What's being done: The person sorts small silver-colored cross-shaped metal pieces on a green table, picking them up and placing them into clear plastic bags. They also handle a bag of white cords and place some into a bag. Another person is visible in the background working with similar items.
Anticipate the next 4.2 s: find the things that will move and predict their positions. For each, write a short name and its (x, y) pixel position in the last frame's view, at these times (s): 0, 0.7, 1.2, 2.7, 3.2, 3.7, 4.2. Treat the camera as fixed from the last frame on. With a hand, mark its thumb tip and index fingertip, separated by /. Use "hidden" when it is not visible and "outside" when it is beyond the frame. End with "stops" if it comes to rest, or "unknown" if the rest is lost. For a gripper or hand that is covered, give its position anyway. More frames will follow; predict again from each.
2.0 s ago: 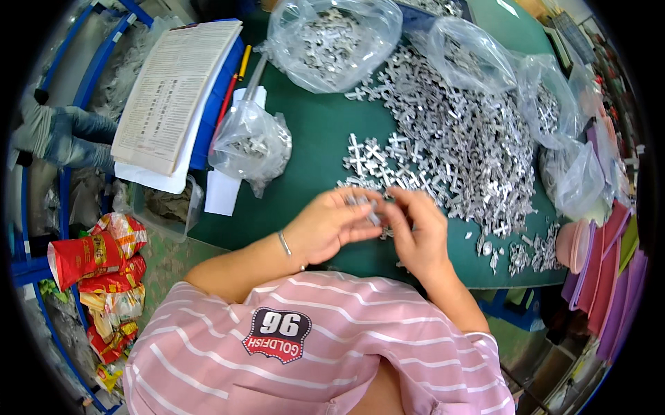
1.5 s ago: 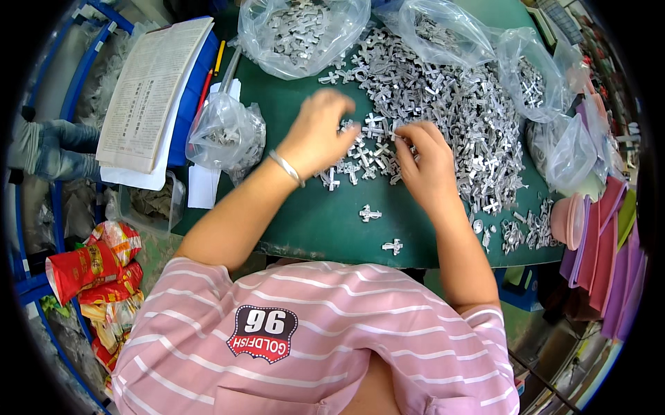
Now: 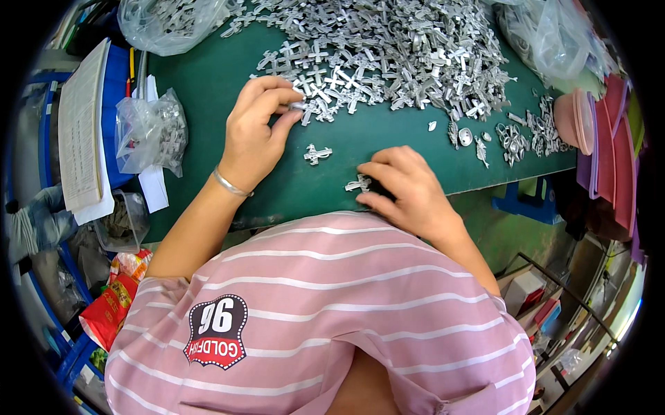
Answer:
silver metal cross: (317, 155) (341, 158) (340, 156) hidden hidden hidden hidden
silver metal cross: (359, 184) (340, 155) (337, 153) hidden hidden hidden hidden
small clear bag of metal crosses: (152, 133) (152, 133) (152, 133) (140, 124) (123, 147) (108, 164) (103, 182)
left hand: (296, 114)/(299, 96) (319, 166)/(325, 150) (324, 171)/(321, 152) (184, 141)/(169, 143) (153, 149)/(145, 149) (130, 157)/(122, 156) (96, 166)/(88, 164)
right hand: (369, 192)/(368, 170) (344, 168)/(356, 125) (344, 168)/(355, 123) (145, 81)/(153, 83) (325, 154)/(305, 143) (338, 147)/(327, 140) (318, 160)/(306, 151)

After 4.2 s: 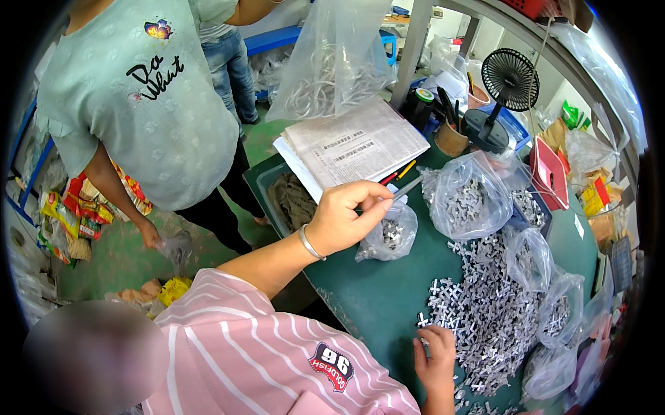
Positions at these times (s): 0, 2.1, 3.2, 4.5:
clear bag of silver-white cord rings: (177, 249) hidden (433, 264) (434, 311)
left hand: (381, 208)/(383, 200) (217, 87)/(271, 68) (426, 261)/(422, 249) (410, 284)/(422, 297)

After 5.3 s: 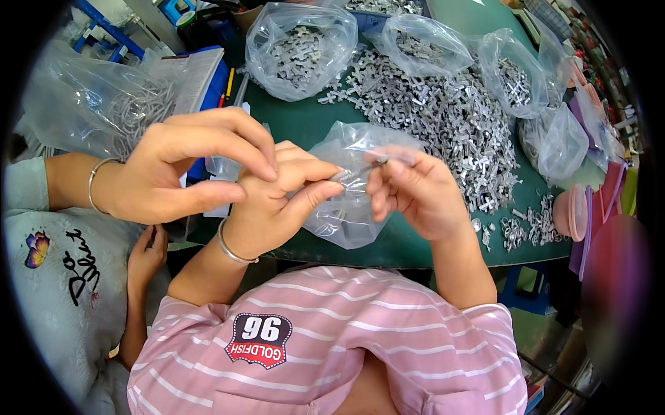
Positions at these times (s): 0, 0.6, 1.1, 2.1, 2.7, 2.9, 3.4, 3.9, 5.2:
clear bag of silver-white cord rings: (351, 187) (351, 187) (351, 187) (351, 187) (327, 180) (330, 184) (335, 179) (345, 192) (345, 192)
silver-white cord ring: (359, 171) (347, 191) (352, 190) (352, 193) (297, 160) (291, 157) (288, 156) (283, 150) (341, 166)
silver-white cord ring: hidden hidden hidden hidden hidden hidden hidden (365, 158) (353, 147)
left hand: (300, 188)/(308, 166) (327, 172)/(356, 156) (333, 178)/(338, 166) (327, 199)/(328, 185) (294, 161)/(291, 151) (284, 161)/(284, 154) (291, 159)/(286, 150) (286, 152)/(285, 143) (332, 186)/(325, 148)
right hand: (390, 163)/(369, 161) (364, 186)/(365, 168) (369, 189)/(369, 176) (367, 191)/(369, 178) (339, 208)/(333, 199) (341, 178)/(334, 168) (361, 192)/(352, 177) (372, 178)/(370, 168) (381, 139)/(363, 142)

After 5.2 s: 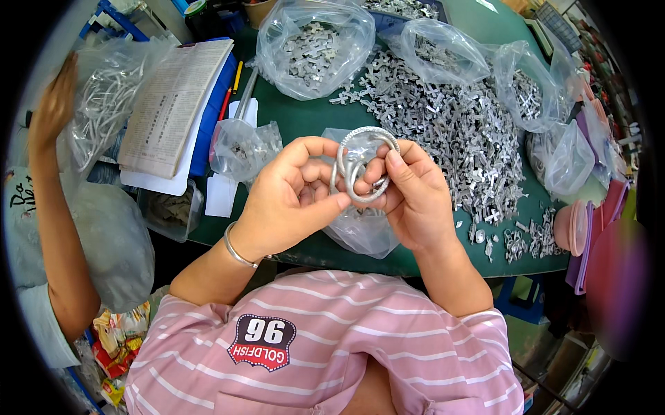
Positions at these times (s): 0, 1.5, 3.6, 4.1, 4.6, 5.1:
small clear bag of metal crosses: (245, 150) (245, 150) (245, 150) (252, 149) (243, 106) (245, 131)
clear bag of silver-white cord rings: (362, 207) (362, 207) (326, 201) (313, 197) (313, 197) (318, 194)
silver-white cord ring: (355, 174) (403, 176) hidden hidden hidden hidden
silver-white cord ring: (369, 156) (405, 165) hidden hidden hidden hidden
left hand: (345, 195)/(340, 154) (340, 182)/(326, 124) (315, 233)/(305, 222) (242, 158)/(254, 177) (252, 100)/(243, 97) (298, 249)/(276, 176)
right hand: (398, 149)/(379, 151) (389, 169)/(384, 161) unknown

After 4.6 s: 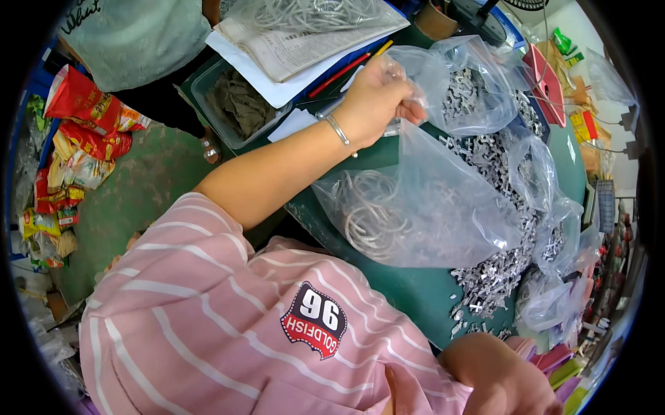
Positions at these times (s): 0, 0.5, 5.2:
small clear bag of metal crosses: (403, 88) (389, 105) (389, 105)
clear bag of silver-white cord rings: (410, 210) (408, 209) (369, 157)
left hand: (411, 90)/(405, 80) (349, 238)/(380, 164) (417, 227)/(426, 218)
right hand: outside (414, 261)/(449, 212) (537, 387)/(552, 369)

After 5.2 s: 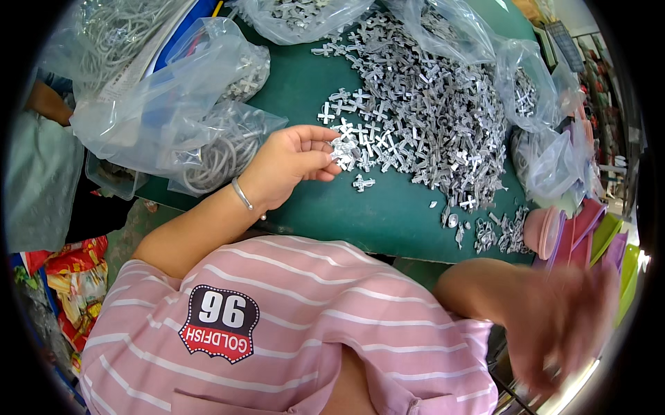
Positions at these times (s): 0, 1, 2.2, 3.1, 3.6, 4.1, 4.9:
clear bag of silver-white cord rings: (197, 135) (197, 135) (197, 135) (197, 135) (214, 158) (183, 181) (207, 163)
left hand: (332, 156)/(340, 140) (330, 159)/(336, 144) (327, 149)/(333, 144) (184, 225)/(145, 173) (258, 209)/(240, 187) (145, 233)/(182, 182) (208, 153)/(205, 139)
right hand: (573, 309)/(587, 274) (366, 156)/(366, 148) (349, 168)/(352, 151) (261, 97)/(263, 39) (240, 101)/(236, 75) (265, 40)/(273, 38) (270, 154)/(265, 134)

